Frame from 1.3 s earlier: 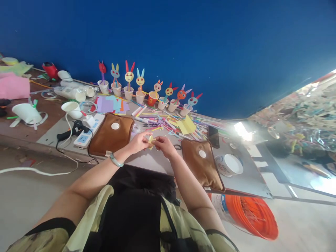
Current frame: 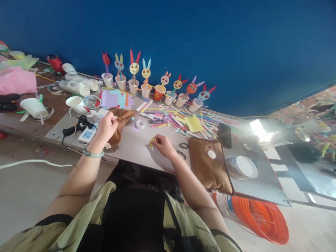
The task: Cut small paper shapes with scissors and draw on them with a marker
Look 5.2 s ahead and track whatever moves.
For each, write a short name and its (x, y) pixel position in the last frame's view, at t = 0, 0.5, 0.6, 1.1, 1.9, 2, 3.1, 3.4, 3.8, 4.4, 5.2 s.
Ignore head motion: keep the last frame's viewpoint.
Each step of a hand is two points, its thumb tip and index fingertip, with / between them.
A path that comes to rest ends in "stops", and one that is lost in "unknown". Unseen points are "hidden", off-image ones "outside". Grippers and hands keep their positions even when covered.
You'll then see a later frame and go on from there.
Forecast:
small yellow paper piece: (151, 143) (143, 141) (139, 138) (122, 127) hidden hidden (122, 126) stops
white tape roll: (140, 125) (140, 125) (140, 125) (140, 124) (139, 122) (139, 122) (158, 129) stops
left hand: (115, 122)/(116, 121) (106, 118)/(106, 119) (105, 119)/(104, 119) (107, 119)/(107, 120) (122, 127)/(128, 129) (124, 128)/(129, 128) (115, 122)/(120, 119) (114, 121)/(119, 119) (114, 121)/(119, 118) (113, 122)/(118, 118) (112, 121)/(116, 117)
right hand: (151, 141)/(154, 143) (145, 139)/(148, 142) (141, 136)/(144, 139) (124, 127)/(127, 128) (140, 127)/(140, 125) (141, 127)/(140, 125) (131, 123)/(131, 116) (134, 116)/(134, 117) (134, 110)/(135, 113) (135, 115)/(134, 115) (127, 133)/(131, 124)

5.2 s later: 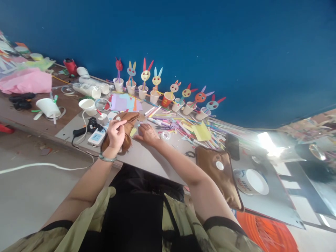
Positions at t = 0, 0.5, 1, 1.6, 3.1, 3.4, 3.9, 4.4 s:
left hand: (121, 125)/(126, 121) (121, 125)/(126, 121) (120, 124)/(124, 120) (120, 125)/(123, 120) (118, 125)/(119, 119) (118, 125)/(119, 119) (118, 125)/(118, 119) (123, 126)/(126, 122)
right hand: (134, 137)/(138, 129) (140, 141)/(141, 137) (140, 144)/(142, 140) (137, 160)/(137, 152) (126, 152)/(128, 137) (126, 153)/(128, 136) (125, 153)/(127, 136) (136, 143)/(139, 131)

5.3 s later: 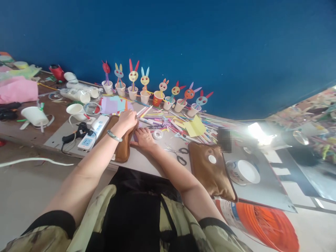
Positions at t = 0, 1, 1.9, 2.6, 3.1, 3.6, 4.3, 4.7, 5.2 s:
purple paper circle: hidden hidden (139, 130) hidden hidden (143, 141) (147, 144) stops
left hand: (135, 119)/(136, 116) (133, 121)/(136, 122) (133, 121)/(135, 114) (132, 121)/(134, 116) (132, 126)/(133, 126) (134, 124)/(134, 124) (133, 125)/(133, 122) (129, 124)/(133, 123) (131, 123)/(133, 123)
right hand: (129, 142)/(134, 134) (129, 143)/(133, 133) (134, 134)/(139, 120) (130, 143)/(133, 129) (129, 142)/(132, 127) (139, 154)/(140, 139) (142, 122)/(141, 122) (138, 109)/(137, 110) (141, 110)/(140, 109)

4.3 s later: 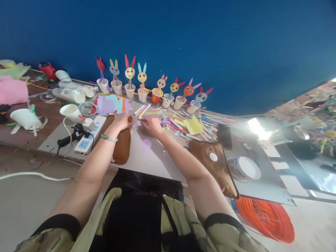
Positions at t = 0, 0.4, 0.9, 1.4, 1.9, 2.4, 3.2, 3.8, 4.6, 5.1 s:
brown hot water bag: (121, 144) (121, 143) (121, 144) (121, 143) (121, 144) (121, 142) (121, 142) (120, 142) (115, 139) (115, 139)
purple paper circle: (146, 143) (146, 143) (146, 143) (146, 143) (146, 143) (146, 143) (146, 143) (146, 143) (151, 155) (147, 169)
left hand: (131, 124)/(132, 122) (127, 124)/(131, 123) (129, 123)/(132, 122) (128, 123)/(131, 122) (129, 123)/(132, 122) (128, 123)/(131, 123) (128, 124)/(131, 122) (135, 124)/(135, 121) (152, 171)/(154, 156) (145, 174)/(148, 174)
right hand: (141, 122)/(140, 122) (136, 108)/(135, 108) (139, 109)/(138, 108) (134, 109)/(133, 108) (134, 109)/(134, 109) (137, 118)/(134, 115) (131, 130)/(131, 133) (152, 147)/(151, 149) (173, 161)/(170, 159) (172, 164)/(169, 162)

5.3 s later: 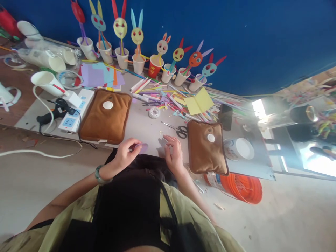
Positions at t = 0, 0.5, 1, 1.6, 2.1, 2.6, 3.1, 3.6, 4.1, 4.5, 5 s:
purple paper circle: (143, 148) (150, 138) (147, 142) (147, 141) (148, 140) (148, 143) (148, 150) (147, 138) (148, 135) (146, 133) (144, 129)
left hand: (141, 146)/(141, 146) (146, 137)/(145, 130) (143, 150)/(147, 145) (146, 154)/(146, 144) (146, 156)/(150, 142) (145, 155)/(148, 146) (143, 151)/(145, 152) (145, 140)/(140, 140) (146, 137)/(142, 138) (144, 135)/(141, 136) (142, 131)/(138, 135)
right hand: (167, 146)/(165, 145) (155, 154)/(150, 151) (153, 152)/(146, 146) (153, 149)/(148, 145) (153, 148)/(149, 145) (155, 149)/(151, 147) (162, 148)/(160, 147) stops

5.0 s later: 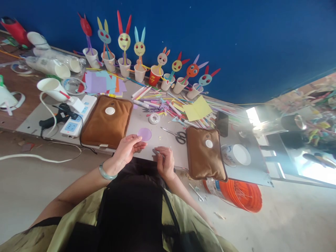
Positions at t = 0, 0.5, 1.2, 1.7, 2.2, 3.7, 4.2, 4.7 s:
purple paper circle: (144, 134) (146, 132) (150, 142) (148, 148) (147, 145) (147, 155) (147, 144) (145, 144)
left hand: (143, 137)/(139, 140) (143, 136)/(141, 137) (145, 143)/(146, 140) (145, 148)/(143, 152) (147, 158)/(149, 150) (143, 159)/(143, 161) (143, 146)/(141, 140) (143, 148)/(148, 141)
right hand: (160, 154)/(158, 153) (159, 154)/(157, 153) (161, 156)/(159, 156) (153, 156)/(148, 151) (156, 157)/(152, 156) (162, 156)/(161, 155) (158, 158)/(157, 157) (151, 155)/(146, 148)

